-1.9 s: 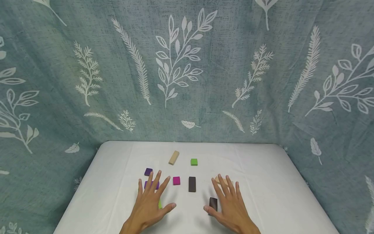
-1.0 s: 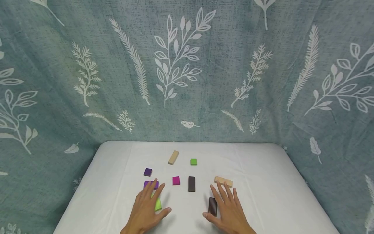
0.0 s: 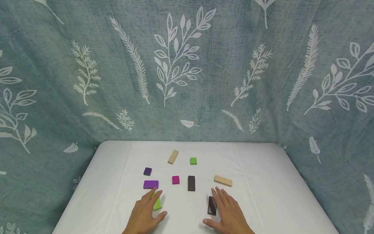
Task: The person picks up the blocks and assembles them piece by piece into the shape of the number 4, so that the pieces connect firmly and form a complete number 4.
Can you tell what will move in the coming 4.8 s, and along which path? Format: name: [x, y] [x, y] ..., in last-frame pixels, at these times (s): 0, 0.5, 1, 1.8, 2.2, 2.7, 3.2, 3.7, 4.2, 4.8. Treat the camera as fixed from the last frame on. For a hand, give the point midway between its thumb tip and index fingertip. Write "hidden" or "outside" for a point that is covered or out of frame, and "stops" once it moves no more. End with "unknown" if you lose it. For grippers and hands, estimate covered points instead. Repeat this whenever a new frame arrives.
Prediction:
lime green rectangular block: [157, 202] [157, 202] [157, 202] [156, 201] [156, 201] [156, 201] [158, 201] [167, 200] [172, 197] [176, 196]
dark brown rectangular block: [212, 205] [212, 205] [212, 205] [212, 205] [212, 206] [212, 206] [211, 207] [208, 209] [203, 210] [198, 212]
left hand: [169, 199] [166, 198] [165, 198] [162, 199] [162, 198] [161, 197] [162, 197] [171, 195] [175, 193] [180, 190]
right hand: [212, 200] [213, 202] [214, 202] [215, 202] [214, 205] [213, 208] [212, 210] [209, 211] [205, 212] [199, 214]

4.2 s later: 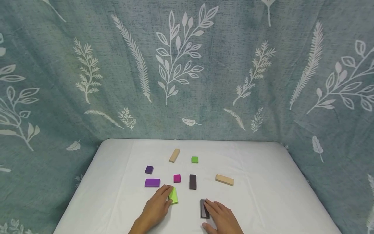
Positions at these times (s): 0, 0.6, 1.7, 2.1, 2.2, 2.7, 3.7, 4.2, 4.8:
lime green rectangular block: [173, 196] [178, 195] [186, 196] [188, 198] [188, 198] [188, 200] stops
dark brown rectangular block: [205, 209] [199, 211] [192, 215] [191, 215] [190, 216] [189, 218] stops
left hand: [177, 191] [182, 189] [190, 191] [192, 193] [193, 193] [193, 195] stops
right hand: [206, 211] [200, 213] [194, 216] [193, 216] [193, 216] [192, 218] stops

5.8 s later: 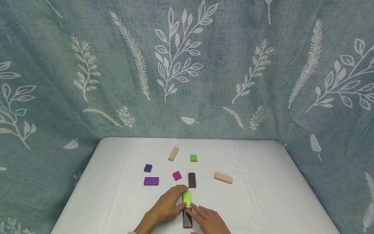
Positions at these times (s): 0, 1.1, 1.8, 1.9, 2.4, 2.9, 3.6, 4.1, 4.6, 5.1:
left hand: [191, 193] [187, 179] [193, 200] [193, 201] stops
right hand: [192, 216] [197, 214] [198, 213] [198, 213] [198, 213] [200, 205] [203, 176] [195, 168] [187, 170] [185, 171]

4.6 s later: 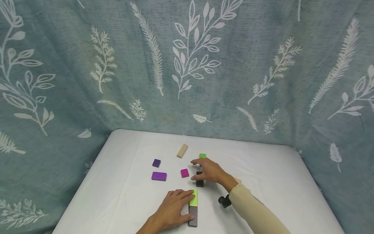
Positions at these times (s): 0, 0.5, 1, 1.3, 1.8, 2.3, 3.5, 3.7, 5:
magenta square block: [185, 173] [185, 173] [185, 173] [185, 173] [186, 173] [189, 175] [196, 184] stops
right hand: [195, 169] [193, 169] [190, 170] [189, 170] [190, 171] [193, 173] [200, 182] stops

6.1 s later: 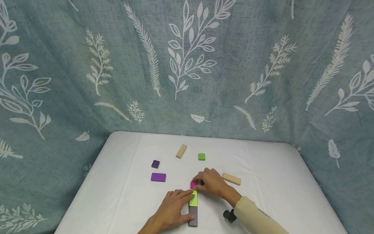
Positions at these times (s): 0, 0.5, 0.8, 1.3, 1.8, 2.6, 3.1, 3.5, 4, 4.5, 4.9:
right hand: [198, 182] [198, 183] [198, 183] [198, 181] [205, 179] [224, 177] [234, 176] stops

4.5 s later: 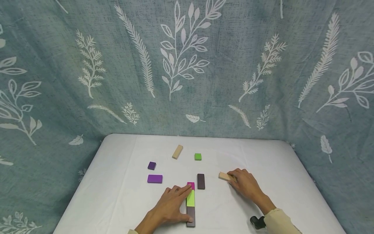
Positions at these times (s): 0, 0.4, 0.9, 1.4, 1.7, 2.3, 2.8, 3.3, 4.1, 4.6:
natural wood rectangular block: [228, 177] [226, 179] [221, 185] [216, 190] [213, 193] [210, 196] [207, 196] [205, 193] [204, 188] [203, 185]
dark brown rectangular block: [201, 181] [201, 181] [201, 181] [201, 181] [201, 181] [201, 181] [201, 181] [201, 181] [199, 176] [198, 174]
right hand: [231, 175] [230, 177] [225, 182] [220, 186] [217, 188] [214, 192] [212, 193] [210, 190] [208, 185] [208, 183]

